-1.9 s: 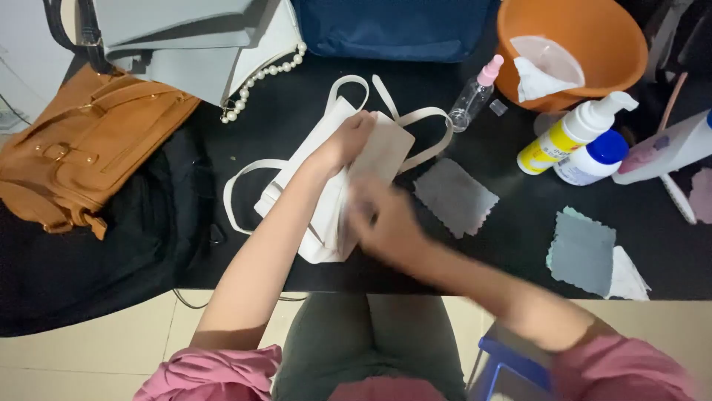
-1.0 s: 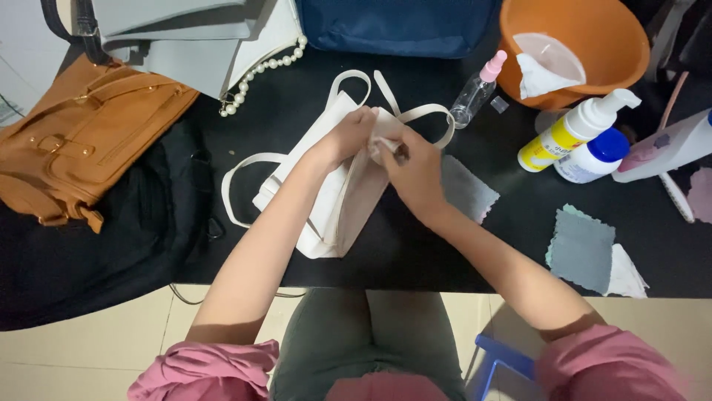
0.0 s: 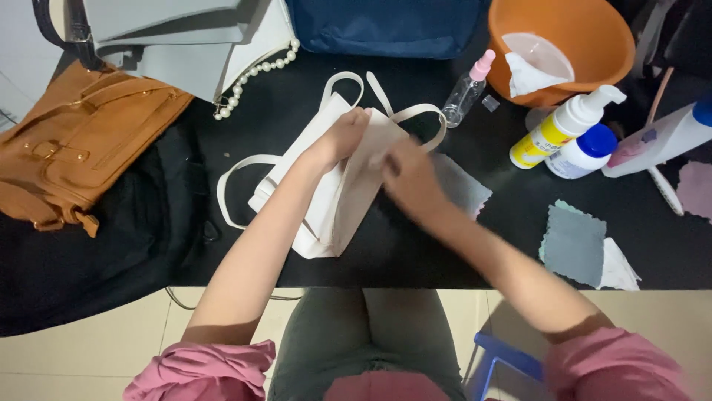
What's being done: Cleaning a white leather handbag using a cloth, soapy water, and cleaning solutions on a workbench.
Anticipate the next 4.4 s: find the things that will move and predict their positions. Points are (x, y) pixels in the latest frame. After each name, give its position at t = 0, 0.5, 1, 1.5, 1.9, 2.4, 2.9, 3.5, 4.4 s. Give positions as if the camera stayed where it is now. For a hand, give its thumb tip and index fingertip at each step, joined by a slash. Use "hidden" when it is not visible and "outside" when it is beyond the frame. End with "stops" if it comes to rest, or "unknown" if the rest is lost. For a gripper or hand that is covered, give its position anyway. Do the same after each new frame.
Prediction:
white wipe: (382, 163) (369, 183) (380, 173) (420, 114) (346, 211) (409, 239) (502, 177) stops
grey cloth with pink underside: (458, 187) (458, 187) (458, 187) (458, 187) (458, 187) (458, 187) (458, 187) (458, 187) (388, 124)
left hand: (367, 108)/(372, 124) (360, 112)/(368, 124) (365, 111)/(368, 122) (362, 111)/(368, 126) (364, 111)/(373, 124) (364, 117)/(364, 117) (369, 117)/(365, 114) (370, 119)/(370, 126) (367, 116)/(359, 113)
right hand: (384, 160)/(381, 158) (372, 189)/(370, 189) (384, 174)/(383, 182) (427, 111)/(425, 127) (351, 221)/(341, 190) (429, 231)/(408, 221) (522, 177)/(543, 148) (551, 120)/(554, 103) (384, 148)/(376, 99)

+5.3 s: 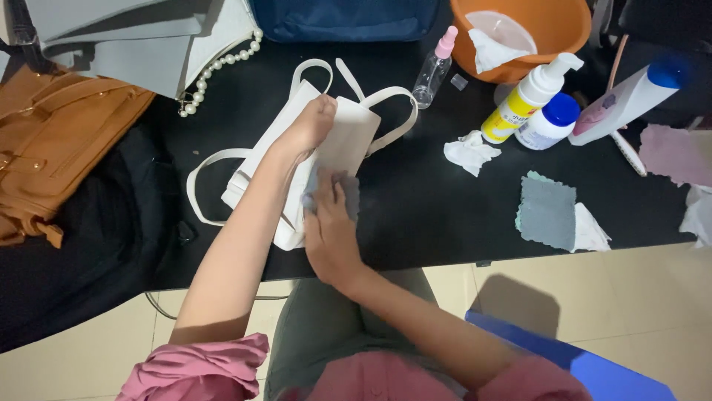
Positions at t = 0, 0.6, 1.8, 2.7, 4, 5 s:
grey cloth with pink underside: (332, 197) (327, 228) (343, 219) (353, 104) (358, 130) (331, 212)
left hand: (335, 103)/(333, 102) (329, 103)/(336, 105) (336, 103)/(329, 99) (330, 118)/(329, 98) (340, 102)/(335, 94) (328, 102)/(337, 104)
right hand: (313, 212)/(314, 174) (344, 221)/(333, 209) (335, 250)/(323, 240) (334, 125)/(331, 82) (334, 157)/(333, 117) (329, 244)/(305, 225)

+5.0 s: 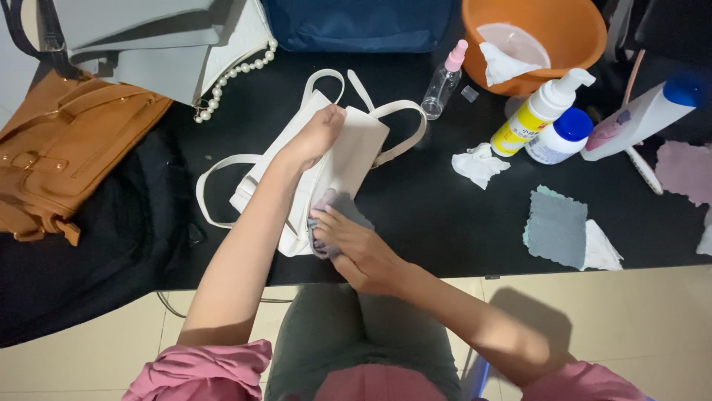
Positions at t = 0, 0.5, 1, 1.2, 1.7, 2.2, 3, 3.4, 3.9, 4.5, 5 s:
grey cloth with pink underside: (337, 223) (365, 154) (353, 163) (365, 132) (368, 134) (369, 128) (323, 237) (362, 153) (341, 236) (331, 214) (421, 217)
right hand: (334, 254)/(311, 235) (345, 180)/(354, 147) (304, 166)/(335, 141) (321, 134)/(335, 123) (326, 132)/(353, 114) (333, 128)/(355, 109) (315, 262)/(313, 232) (368, 173)/(368, 161) (340, 253)/(326, 250) (332, 233)/(321, 227) (419, 192)/(422, 196)

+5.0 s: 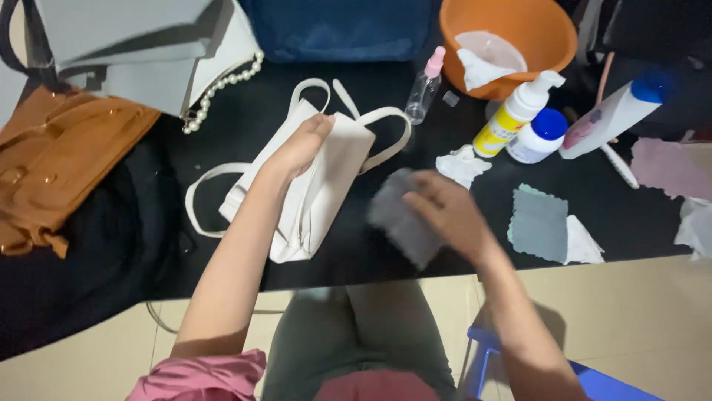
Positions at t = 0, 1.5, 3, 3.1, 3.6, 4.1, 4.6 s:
grey cloth with pink underside: (407, 217) (447, 204) stops
white wipe: (481, 69) (493, 61) hidden hidden outside (427, 56) (346, 130)
left hand: (333, 116)/(323, 115) (329, 119)/(333, 123) (331, 111)/(330, 125) (327, 116)/(332, 121) (337, 110)/(336, 125) (336, 119)/(333, 133) (335, 127)/(340, 129)
right hand: (403, 193)/(408, 197) (477, 76)/(489, 60) outside outside outside unknown

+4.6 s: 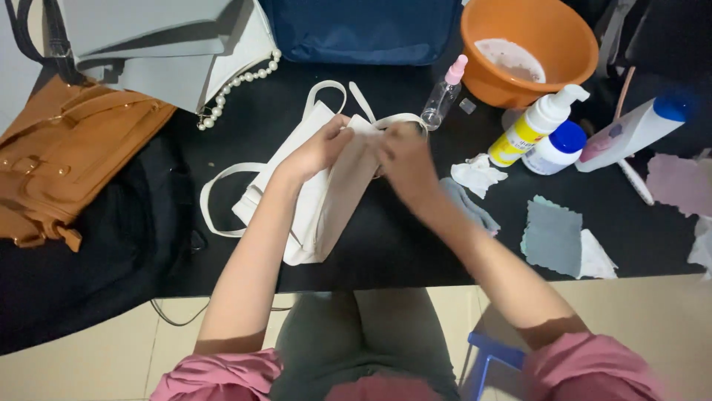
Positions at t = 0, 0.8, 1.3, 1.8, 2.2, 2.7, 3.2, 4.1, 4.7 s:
white wipe: (367, 133) (373, 154) (359, 175) (372, 171) (373, 173) (387, 181) (426, 135) (370, 153) (384, 140)
left hand: (353, 128)/(358, 130) (355, 128)/(357, 130) (354, 129)/(358, 129) (359, 128)/(362, 129) (368, 130)/(364, 130) (363, 131)/(362, 130) (362, 132)/(361, 131) (372, 129)/(367, 128) (388, 137)/(384, 133)
right hand: (375, 140)/(376, 140) (368, 155)/(369, 156) (361, 180)/(358, 181) (363, 185)/(381, 166) (383, 170)/(383, 175) (391, 170)/(398, 167) (434, 132)/(433, 120) (366, 153)/(376, 154) (382, 127)/(381, 130)

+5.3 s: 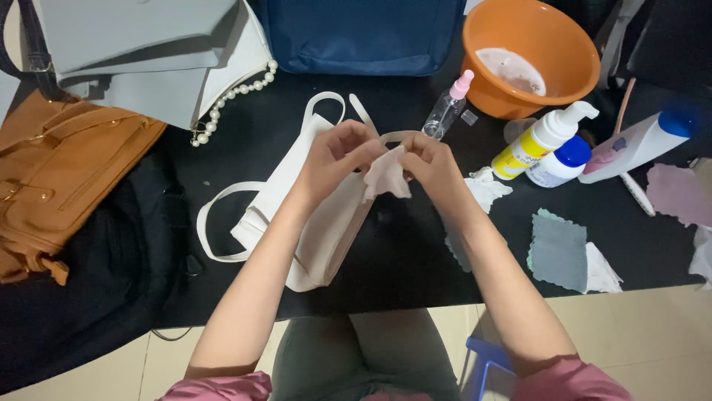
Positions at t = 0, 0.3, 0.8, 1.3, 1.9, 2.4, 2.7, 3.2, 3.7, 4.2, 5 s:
white wipe: (386, 175) (396, 159) (378, 140) (371, 142) (381, 147) (369, 126) (357, 132) (402, 150) (355, 209) (362, 207) (341, 264)
left hand: (382, 149)/(381, 144) (387, 169)/(386, 150) (367, 134)/(366, 133) (358, 143)/(371, 122) (359, 141)/(380, 129) (373, 128)/(372, 131) (361, 129)/(367, 139) (365, 173)/(358, 175) (348, 163)/(345, 181) stops
right hand: (399, 156)/(392, 160) (411, 138)/(406, 137) (388, 136)/(387, 127) (400, 139)/(388, 127) (384, 136)/(374, 133) (377, 126)/(372, 117) (351, 148)/(350, 119) (401, 153)/(404, 149) (360, 218)/(363, 218) (364, 216)/(364, 209) (343, 265)/(341, 261)

